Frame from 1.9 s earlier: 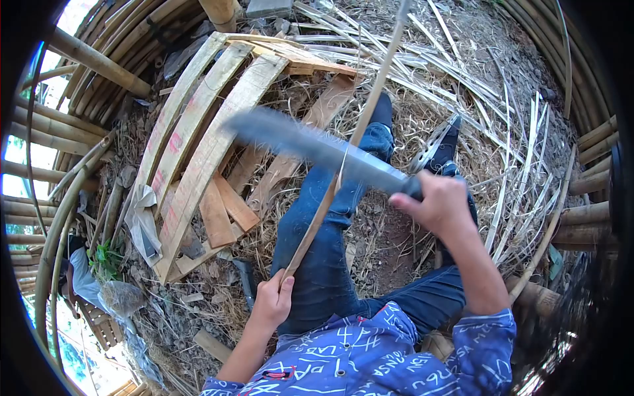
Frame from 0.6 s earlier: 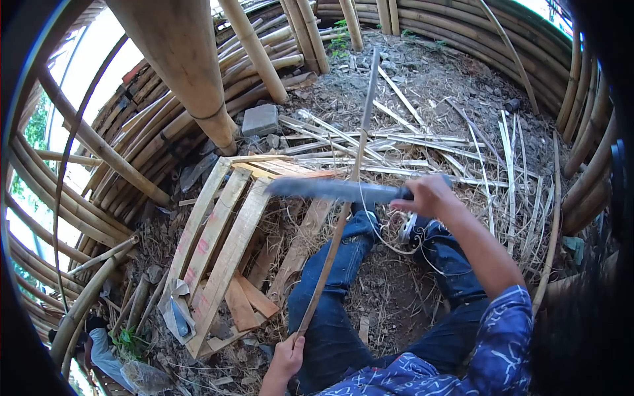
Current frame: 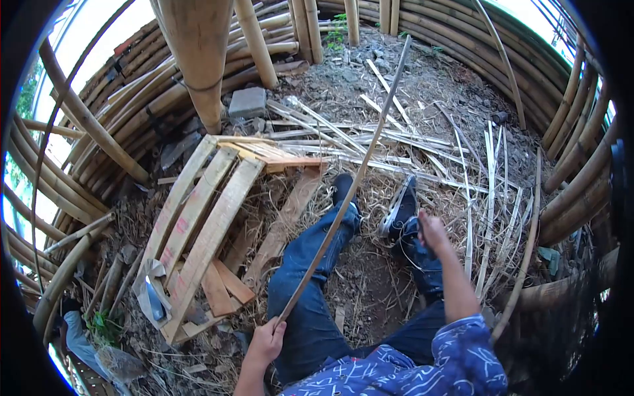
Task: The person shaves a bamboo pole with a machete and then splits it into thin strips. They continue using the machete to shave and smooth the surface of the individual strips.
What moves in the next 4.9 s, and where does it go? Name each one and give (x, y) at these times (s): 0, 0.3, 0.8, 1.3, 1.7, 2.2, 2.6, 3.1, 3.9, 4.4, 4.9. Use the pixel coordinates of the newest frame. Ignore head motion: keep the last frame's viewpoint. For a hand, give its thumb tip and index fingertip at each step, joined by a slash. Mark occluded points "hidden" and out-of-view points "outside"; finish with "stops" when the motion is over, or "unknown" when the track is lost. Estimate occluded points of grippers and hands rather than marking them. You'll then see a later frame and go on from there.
machete with black handle: (420, 203) (398, 245) (289, 266) (289, 294) (292, 294) (304, 269) (338, 223) (307, 272) (360, 179) (388, 155) (348, 196)
long thin bamboo strip: (355, 185) (344, 189) (347, 191) (343, 207) (340, 214) (334, 220) (344, 204) (337, 207) (356, 199) (363, 204) (352, 179)
left hand: (284, 320)/(284, 320) (288, 320)/(285, 324) (297, 324)/(287, 329) (293, 323)/(287, 327) (292, 322)/(285, 327) (290, 323)/(281, 327) (290, 323)/(281, 327) (287, 322)/(280, 328) (288, 322)/(278, 326) (284, 321)/(273, 326) (280, 319)/(272, 324)
right hand: (420, 207)/(421, 228) (397, 271)/(391, 287) (333, 316)/(349, 308) (328, 311)/(353, 295) (333, 305)/(360, 287) (350, 280)/(376, 265) (381, 247)/(403, 238) (345, 275)/(371, 253) (395, 209)/(411, 206) (411, 181)/(430, 187) (394, 216)/(411, 209)

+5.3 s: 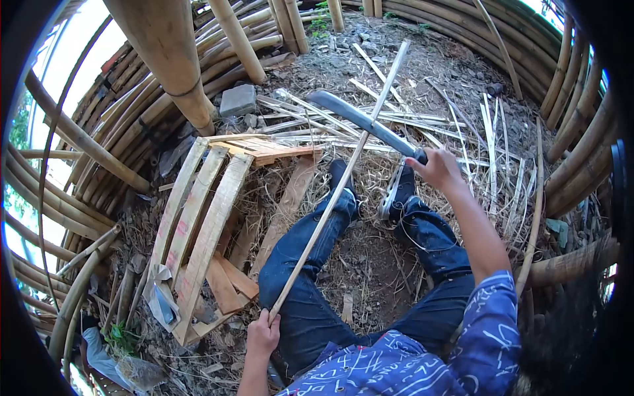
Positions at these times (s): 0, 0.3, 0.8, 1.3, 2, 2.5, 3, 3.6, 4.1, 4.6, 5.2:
machete with black handle: (374, 128) (388, 103) (386, 142) (311, 266) (340, 244) (400, 182) (438, 162) (331, 272) (374, 232) (353, 247) (419, 209)
long thin bamboo strip: (346, 175) (344, 176) (340, 168) (333, 168) (341, 184) (358, 202) (372, 217) (370, 210) (369, 229) (374, 228) (384, 234)
right hand: (405, 160)/(428, 161) (417, 135)/(437, 145) (410, 185)/(419, 190) (345, 298)/(362, 297) (371, 266)/(402, 254) (425, 210)/(448, 208) (450, 186)/(470, 196) (361, 294)/(385, 289) (394, 260)/(418, 263) (376, 277)/(399, 279) (426, 246)/(436, 258)

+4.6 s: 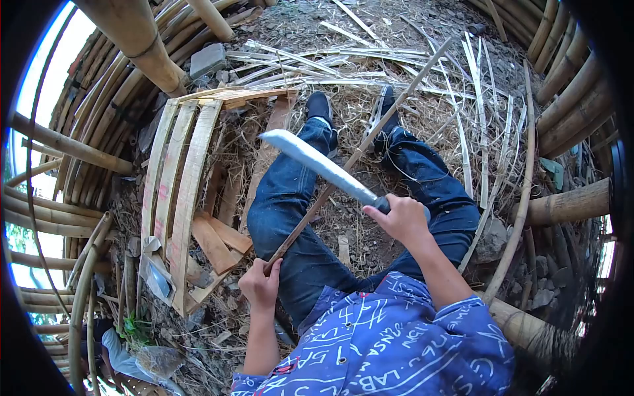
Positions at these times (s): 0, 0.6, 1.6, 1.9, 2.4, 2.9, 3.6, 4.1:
machete with black handle: (337, 176) (404, 133) (384, 155) (305, 205) (282, 200) (288, 182) (304, 155) (355, 98)
long thin bamboo strip: (358, 155) (370, 162) (361, 162) (350, 152) (321, 135) (332, 135) (321, 142) (325, 146)
left hand: (279, 258)/(267, 267) (276, 257)/(263, 266) (279, 256)/(264, 263) (280, 255)/(267, 263) (282, 253)/(273, 262) (291, 251)/(282, 261) (287, 250)/(279, 261) (286, 250)/(275, 262)
right hand: (366, 206)/(391, 208) (417, 171)/(429, 186) (400, 193)/(409, 206) (343, 234)/(365, 236) (328, 237)/(349, 236) (328, 214)/(354, 207) (346, 178)/(375, 168) (389, 129)/(412, 131)

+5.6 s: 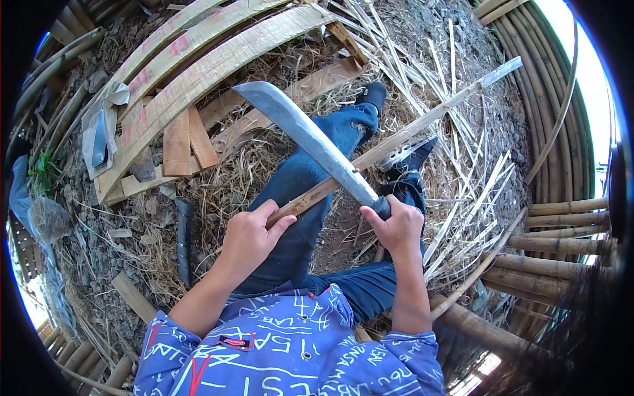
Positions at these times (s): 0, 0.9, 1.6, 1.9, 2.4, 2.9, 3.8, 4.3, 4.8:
machete with black handle: (327, 153) (335, 141) (385, 128) (455, 127) (371, 147) (465, 121) (299, 148) (312, 156) (365, 163)
long thin bamboo strip: (381, 149) (404, 136) (409, 136) (409, 138) (410, 118) (411, 136) (406, 113) (408, 122) (393, 126)
left hand: (292, 216)/(275, 218) (294, 211)/(274, 215) (287, 215)/(271, 216) (281, 215)/(264, 217) (281, 210)/(264, 215) (275, 209)/(257, 212) (278, 206)/(261, 209) stops
right hand: (358, 207)/(387, 212) (361, 199)/(377, 201) (415, 172)/(434, 179) (459, 166)/(461, 181) (405, 186)/(422, 189) (462, 164)/(460, 185) (314, 217)/(319, 231) (320, 243)/(322, 239) (344, 236)/(343, 242)

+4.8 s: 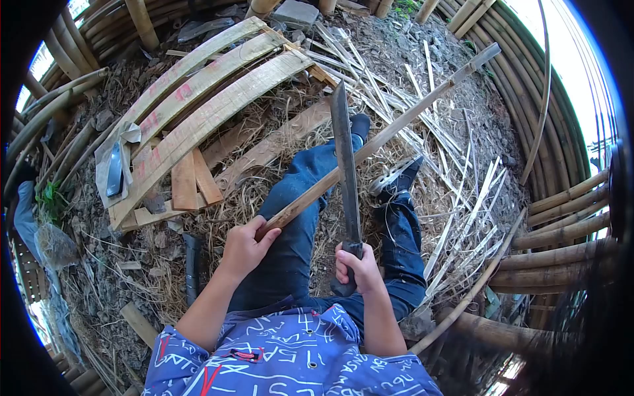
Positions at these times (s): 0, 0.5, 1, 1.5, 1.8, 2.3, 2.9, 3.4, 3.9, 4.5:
machete with black handle: (348, 183) (343, 183) (354, 180) (368, 167) (392, 166) (397, 176) (374, 187) (339, 191) (320, 208) (304, 217)
long thin bamboo strip: (369, 148) (364, 150) (368, 147) (377, 157) (371, 162) (372, 167) (374, 164) (353, 171) (328, 183) (323, 188)
right hand: (336, 248)/(337, 255) (332, 247)/(338, 254) (348, 237)/(350, 246) (383, 220)/(375, 228) (406, 208)/(388, 221) (414, 211)/(393, 229) (388, 221)/(370, 239) (363, 229)/(345, 248) (348, 243)/(330, 264) (331, 252)/(316, 275)

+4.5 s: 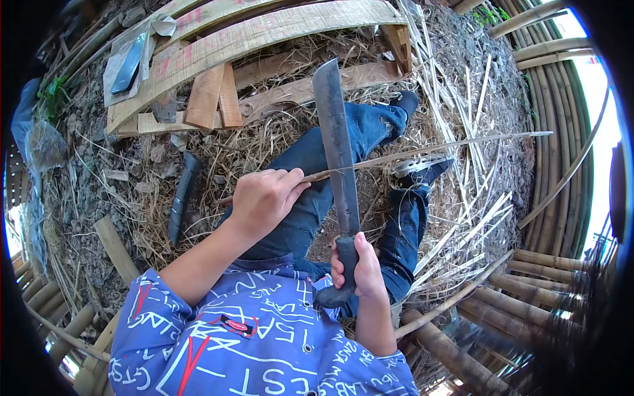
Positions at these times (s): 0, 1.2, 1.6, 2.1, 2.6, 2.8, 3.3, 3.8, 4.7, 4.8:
machete with black handle: (343, 178) (345, 180) (339, 177) (337, 177) (337, 176) (336, 176) (373, 189) (439, 197) (464, 184) (463, 188)
long thin bamboo strip: (391, 157) (388, 163) (382, 165) (387, 176) (387, 176) (387, 176) (372, 195) (419, 141) (433, 173) (433, 176)
left hand: (304, 183)/(295, 181) (303, 182)/(297, 181) (317, 179)/(302, 160) (313, 146)/(308, 146) (296, 123)/(286, 127) (307, 146)/(281, 136) (286, 213)/(266, 204) (294, 179)/(286, 176) (274, 178)/(265, 171) (275, 178)/(265, 171)

